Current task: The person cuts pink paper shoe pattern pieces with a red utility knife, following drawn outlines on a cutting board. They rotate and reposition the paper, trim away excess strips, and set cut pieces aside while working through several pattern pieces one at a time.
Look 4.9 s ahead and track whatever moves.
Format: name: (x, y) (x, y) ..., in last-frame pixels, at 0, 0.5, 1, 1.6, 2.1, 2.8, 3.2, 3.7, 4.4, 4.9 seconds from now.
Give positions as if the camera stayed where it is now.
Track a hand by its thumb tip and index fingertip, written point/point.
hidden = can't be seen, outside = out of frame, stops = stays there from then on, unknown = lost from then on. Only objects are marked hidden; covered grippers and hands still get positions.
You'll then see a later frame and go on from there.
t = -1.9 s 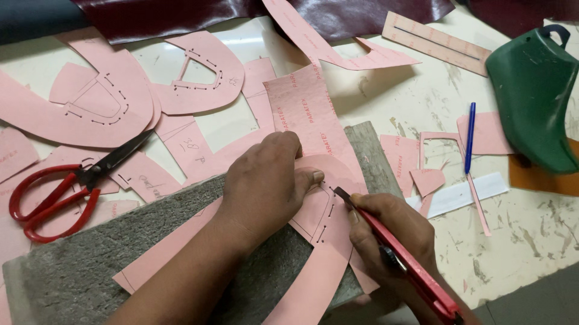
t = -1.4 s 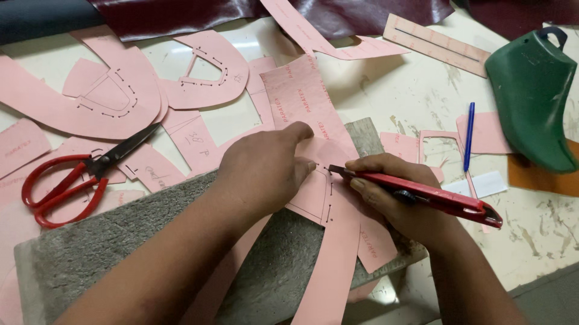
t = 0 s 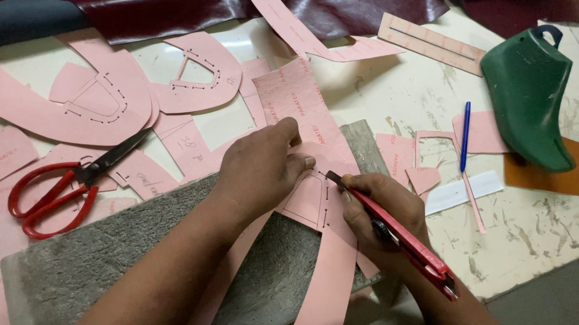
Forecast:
red utility knife: (394, 233) (387, 239) (392, 234) (391, 239) (398, 234) (412, 216) (413, 217) (407, 224) stops

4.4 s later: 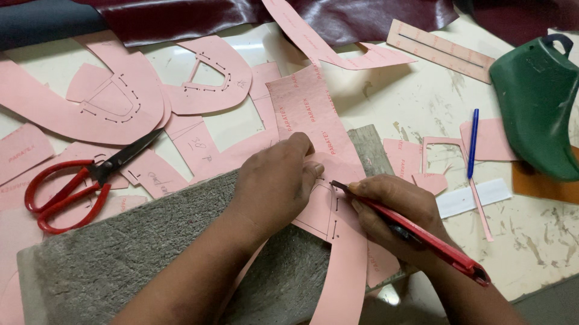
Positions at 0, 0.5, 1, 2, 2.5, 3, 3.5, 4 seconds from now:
red utility knife: (413, 231) (412, 234) (416, 234) (403, 249) (400, 252) (391, 254) (410, 249) (420, 236)
left hand: (317, 167)/(305, 157) (317, 169)/(305, 156) (323, 173)/(316, 151) (321, 172)/(316, 152) (323, 172)/(315, 152) (315, 168)/(302, 159) (319, 173)/(306, 163) (320, 173)/(306, 163)
right hand: (356, 203)/(354, 188) (356, 204)/(355, 190) (357, 205)/(359, 192) (357, 209)/(361, 193) (354, 208)/(362, 194) (353, 214)/(354, 200) (359, 212)/(362, 196) (364, 211)/(367, 191)

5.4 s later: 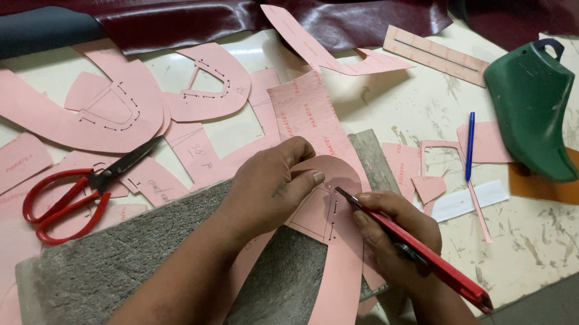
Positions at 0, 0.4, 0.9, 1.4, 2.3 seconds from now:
red utility knife: (416, 247) (425, 243) (410, 236) (391, 245) (417, 245)
U-shaped pink paper pattern piece: (316, 216) (314, 212) (310, 205) stops
left hand: (318, 178)/(307, 169) (315, 172)/(306, 167) (311, 165)/(302, 148) (311, 167)/(303, 151) (311, 167)/(304, 160)
right hand: (360, 216)/(363, 199) (374, 211)/(379, 194) (356, 204)/(361, 185) (345, 205)/(349, 190) (366, 206)/(372, 190)

